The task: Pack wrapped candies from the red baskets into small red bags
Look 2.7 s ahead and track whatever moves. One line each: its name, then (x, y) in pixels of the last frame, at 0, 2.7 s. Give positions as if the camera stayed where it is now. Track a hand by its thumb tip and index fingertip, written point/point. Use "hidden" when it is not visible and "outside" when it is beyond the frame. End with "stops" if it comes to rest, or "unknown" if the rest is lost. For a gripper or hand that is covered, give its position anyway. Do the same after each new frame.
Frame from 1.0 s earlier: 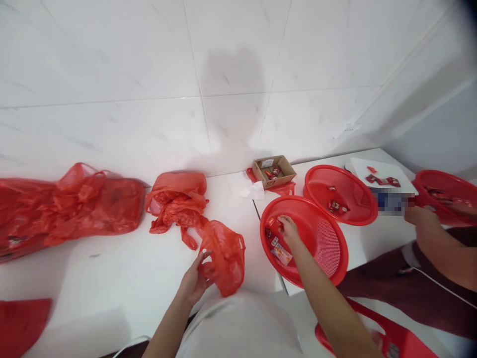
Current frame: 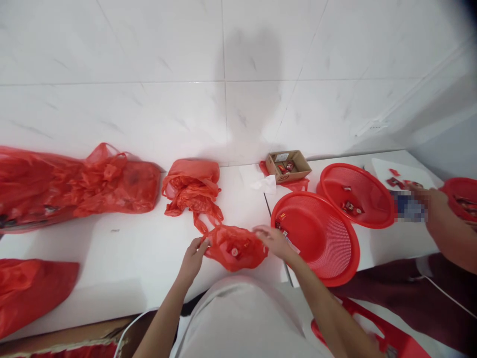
orange and white candy packet: (294, 247) (296, 229)
left hand: (209, 238)/(211, 244) (224, 241)/(225, 237)
right hand: (262, 231)/(257, 228) (290, 227)/(291, 223)

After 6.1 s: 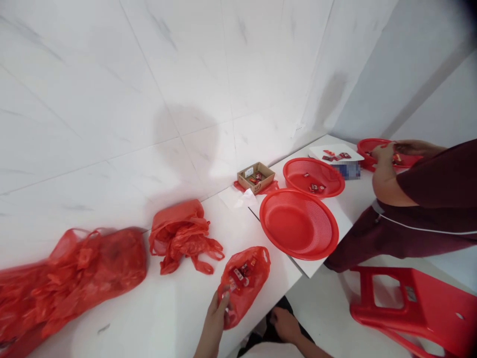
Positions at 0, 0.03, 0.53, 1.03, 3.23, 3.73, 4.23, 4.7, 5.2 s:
small red plastic bag: (243, 282) (243, 283) (244, 282) (242, 285) (245, 284) (247, 283) (246, 279) (251, 273) (248, 277)
left hand: (227, 290)/(228, 287) (227, 290)/(228, 286) (228, 286)/(229, 281) (221, 292)/(224, 287) (228, 291)/(228, 287) (227, 292)/(228, 289) (230, 288)/(227, 287) (243, 280)/(238, 278) (236, 284)/(232, 281)

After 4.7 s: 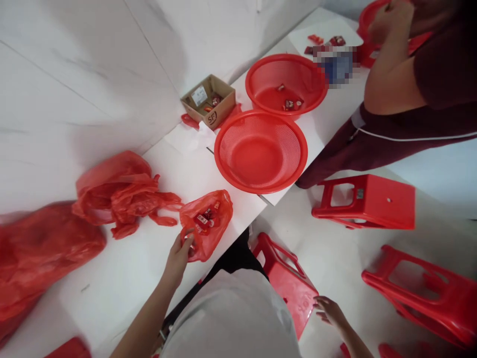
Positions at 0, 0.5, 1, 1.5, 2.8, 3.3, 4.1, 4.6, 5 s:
small red plastic bag: (206, 223) (201, 229) (193, 230) (191, 237) (177, 236) (177, 229) (183, 223) (177, 233) (175, 234)
red wrapped candy: hidden hidden hidden (172, 170) (172, 170) (172, 170) (169, 152) (51, 185) (7, 199)
left hand: (193, 234)/(193, 230) (182, 242)/(184, 236) (163, 248)/(170, 240) (154, 260)/(147, 250) unknown

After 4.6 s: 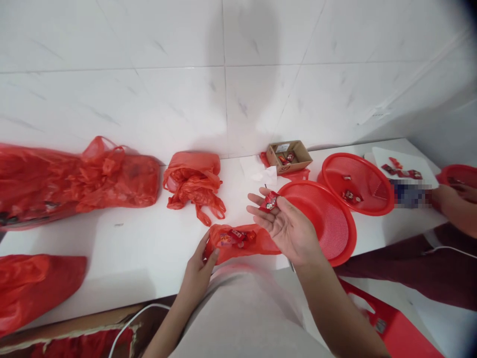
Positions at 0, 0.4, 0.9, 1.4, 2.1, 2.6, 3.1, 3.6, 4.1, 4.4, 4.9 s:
small red plastic bag: (237, 242) (236, 242) (237, 242) (237, 243) (236, 243) (230, 245) (235, 242) (235, 252) (225, 264) (228, 257) (233, 270)
red wrapped candy: (269, 202) (269, 206) (268, 211) (264, 210) (260, 215) (238, 237) hidden hidden hidden hidden hidden
left hand: (217, 248)/(210, 230) (218, 248)/(211, 230) (218, 248)/(210, 230) (219, 248)/(211, 230) (219, 249)/(211, 230) (218, 249)/(210, 229) (208, 255)/(206, 258) (220, 276)/(221, 264) (228, 254)/(241, 258) (229, 252)/(237, 264) (226, 266)/(235, 261)
right hand: (277, 196)/(263, 191) (277, 199)/(265, 192) (274, 202)/(265, 197) (267, 209)/(262, 196) (261, 218)/(260, 204) (245, 236)/(237, 230) (279, 242)/(276, 234) (273, 249)/(266, 252) (232, 263)/(221, 253) (243, 285)/(235, 289) (238, 247)/(223, 239)

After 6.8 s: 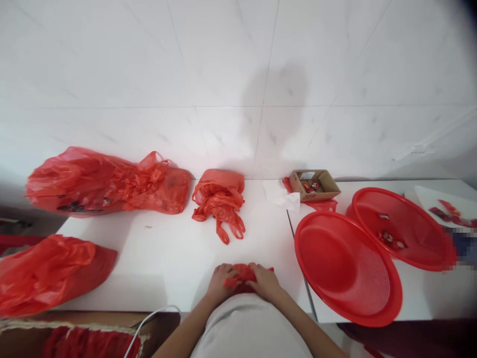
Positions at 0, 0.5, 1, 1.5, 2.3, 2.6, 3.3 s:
small red plastic bag: (241, 278) (239, 281) (234, 281) (231, 279) (237, 283) (234, 285) (147, 221)
left hand: (241, 282)/(241, 274) (233, 269)/(231, 283) (224, 263)/(225, 272) (203, 248)/(203, 239) (234, 274)/(237, 274) (230, 277)/(234, 276) (209, 236)/(211, 231)
right hand: (250, 283)/(250, 268) (249, 274)/(248, 273) (242, 277)/(243, 274) (246, 275)/(246, 274) (246, 274)/(244, 273) (242, 282)/(243, 278) (227, 228)/(224, 227)

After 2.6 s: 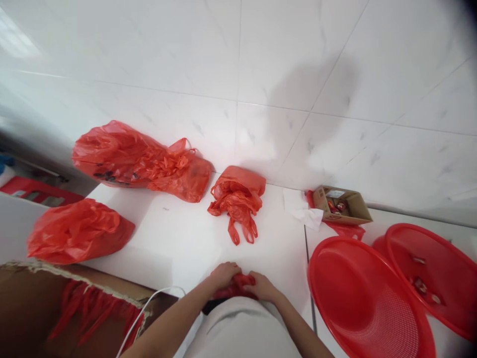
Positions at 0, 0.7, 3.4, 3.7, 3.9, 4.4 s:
small red plastic bag: (235, 285) (165, 202) stops
red plastic basket: (434, 278) (434, 278) (342, 301) stops
left hand: (235, 279)/(239, 278) (222, 233)/(223, 227) (228, 285)/(230, 281) (236, 243)/(234, 236) (241, 234)/(237, 230) (238, 262)/(236, 256)
right hand: (246, 287)/(248, 283) (242, 229)/(239, 227) outside/(344, 351) (305, 351)/(311, 331) (285, 330)/(284, 313) (241, 250)/(238, 244)

